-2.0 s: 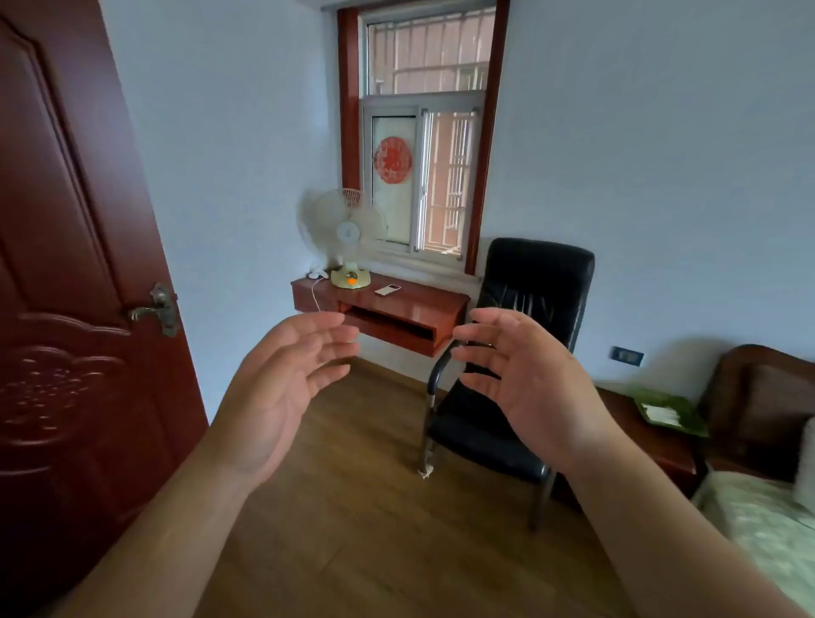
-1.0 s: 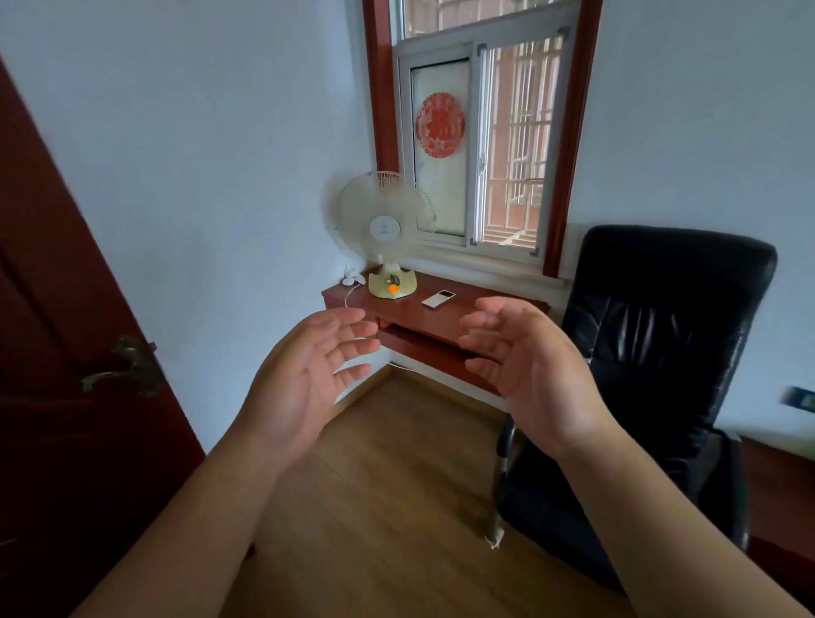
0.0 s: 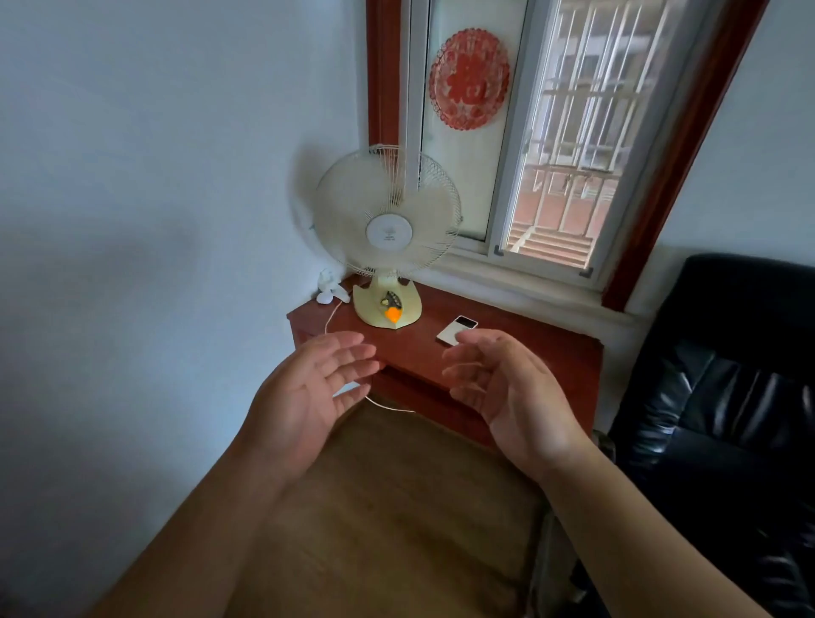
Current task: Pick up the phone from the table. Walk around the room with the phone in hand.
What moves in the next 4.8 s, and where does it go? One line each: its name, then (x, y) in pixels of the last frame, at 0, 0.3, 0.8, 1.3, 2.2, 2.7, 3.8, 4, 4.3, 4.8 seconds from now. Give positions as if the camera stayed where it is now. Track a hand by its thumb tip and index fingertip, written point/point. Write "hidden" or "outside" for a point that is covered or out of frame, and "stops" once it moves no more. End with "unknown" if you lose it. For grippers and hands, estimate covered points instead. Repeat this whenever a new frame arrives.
white smartphone: (456, 331) (456, 331) (456, 331) (456, 331) (456, 331) (462, 332) (468, 311) (483, 306) (510, 316) (582, 422)
left hand: (335, 347)/(363, 341) (357, 306)/(377, 306) (419, 278)/(424, 281) (428, 287)/(431, 291) (442, 319)/(444, 323) (451, 319)/(455, 322) (460, 304)/(465, 302) (474, 298)/(480, 297) (499, 306)/(507, 305) (566, 404)/(584, 405)
right hand: (472, 341)/(451, 341) (455, 301)/(441, 302) (473, 275)/(462, 278) (475, 296)/(467, 300) (470, 327)/(467, 330) (469, 328)/(467, 333) (496, 299)/(493, 304) (510, 297)/(506, 299) (535, 310)/(533, 312) (613, 450)/(611, 441)

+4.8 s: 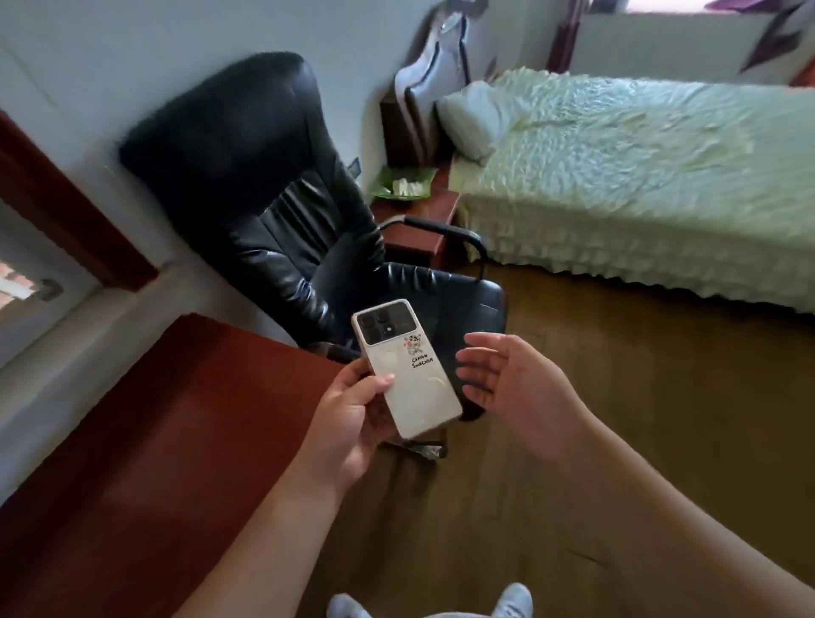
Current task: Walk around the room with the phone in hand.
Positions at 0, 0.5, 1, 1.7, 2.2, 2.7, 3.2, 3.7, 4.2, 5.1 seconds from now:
white smartphone: (406, 368) (709, 322) (792, 229) outside outside outside outside outside outside outside
left hand: (392, 383)/(389, 360) (697, 327)/(693, 308) (780, 227)/(778, 219) outside outside outside outside outside outside outside
right hand: (487, 344)/(462, 342) outside outside outside outside outside outside outside outside outside

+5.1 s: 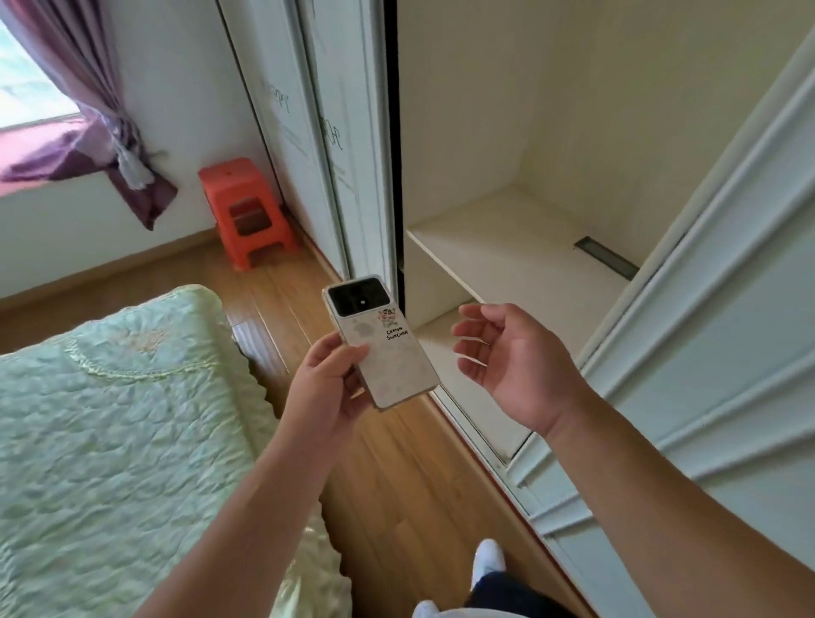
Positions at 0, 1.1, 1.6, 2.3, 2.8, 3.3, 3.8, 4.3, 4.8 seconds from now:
white smartphone: (381, 342) (277, 154) (186, 136) (125, 104) (91, 81) (20, 91) outside outside outside
left hand: (364, 351)/(360, 335) (271, 161)/(266, 153) (179, 140)/(175, 138) (119, 106)/(114, 105) (85, 81)/(78, 82) (17, 94)/(11, 92) outside outside outside
right hand: (479, 312)/(461, 313) (326, 127)/(317, 132) (224, 101)/(216, 104) (161, 76)/(152, 78) (117, 53)/(109, 56) (48, 64)/(42, 68) outside outside outside

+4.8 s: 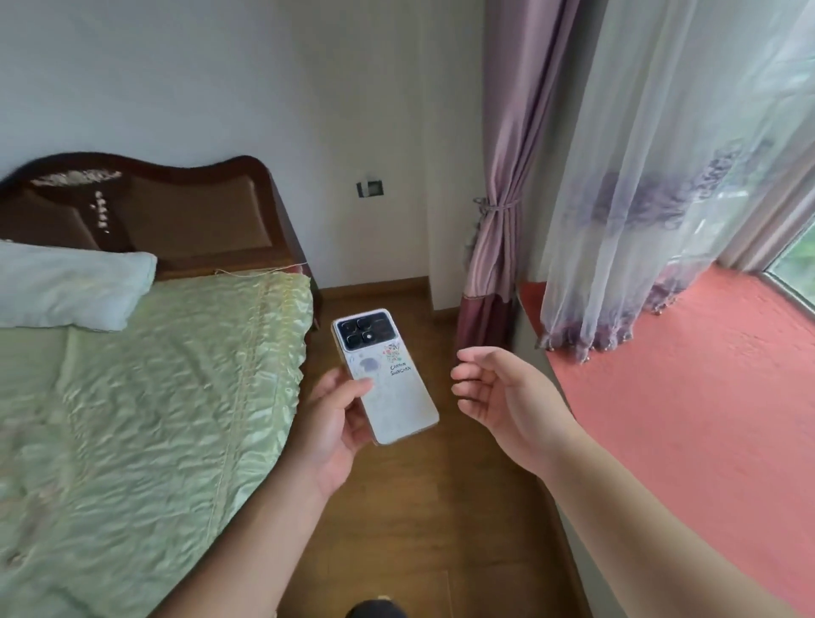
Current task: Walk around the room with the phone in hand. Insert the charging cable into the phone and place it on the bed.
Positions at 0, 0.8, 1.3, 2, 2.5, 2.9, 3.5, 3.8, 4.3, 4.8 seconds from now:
white smartphone: (385, 376) (273, 239) (244, 206) (233, 172) (177, 195) (153, 215) (177, 266) (188, 273) (187, 277) (179, 273)
white charging cable: (274, 269) (274, 269) (274, 269) (274, 269) (274, 269) (274, 269) (274, 269) (266, 284) (255, 285) (247, 271)
left hand: (371, 385)/(374, 364) (267, 247)/(267, 236) (237, 210)/(236, 205) (229, 177)/(223, 171) (174, 199)/(170, 196) (151, 218)/(147, 218) (176, 266)/(172, 271) (188, 275)/(184, 277) (185, 278)/(182, 280) (178, 274)/(175, 277)
right hand: (473, 360)/(455, 355) (314, 204)/(305, 208) (288, 179)/(280, 184) (258, 149)/(253, 155) (211, 171)/(207, 177) (198, 200)/(198, 206) (216, 261)/(219, 264) (212, 270)/(214, 274) (200, 277)/(201, 277) (198, 260)/(196, 260)

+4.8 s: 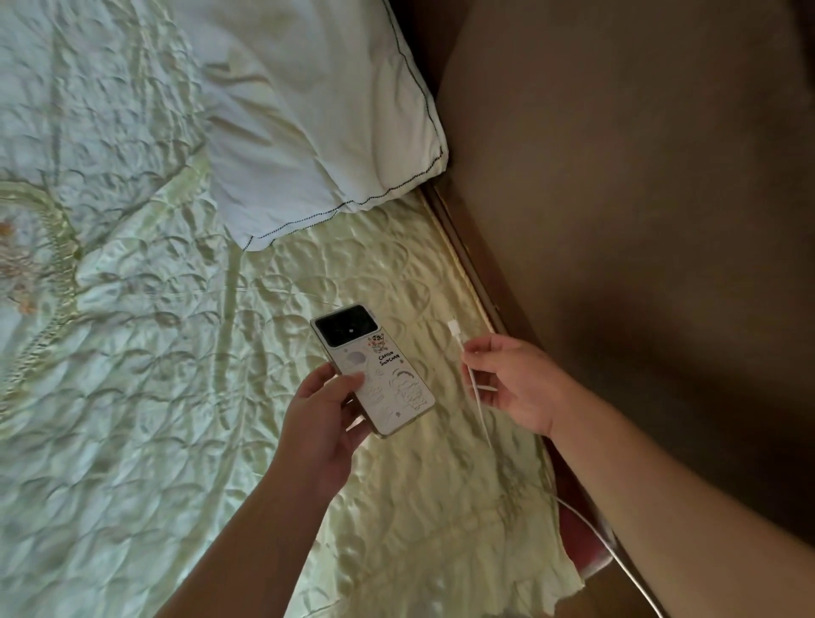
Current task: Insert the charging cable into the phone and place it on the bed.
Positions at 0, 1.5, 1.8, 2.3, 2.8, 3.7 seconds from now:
white smartphone: (373, 370) (380, 425) (370, 440) (369, 456) (366, 441) (369, 420)
white charging cable: (509, 484) outside outside outside outside outside
left hand: (361, 381)/(357, 363) (367, 449)/(366, 412) (356, 464)/(355, 431) (351, 483)/(348, 450) (352, 472)/(350, 438) (360, 432)/(354, 418)
right hand: (461, 362)/(459, 353) (462, 576)/(464, 581) (445, 593)/(452, 600) (432, 616)/(438, 607) (428, 569)/(435, 582) (460, 439)/(447, 442)

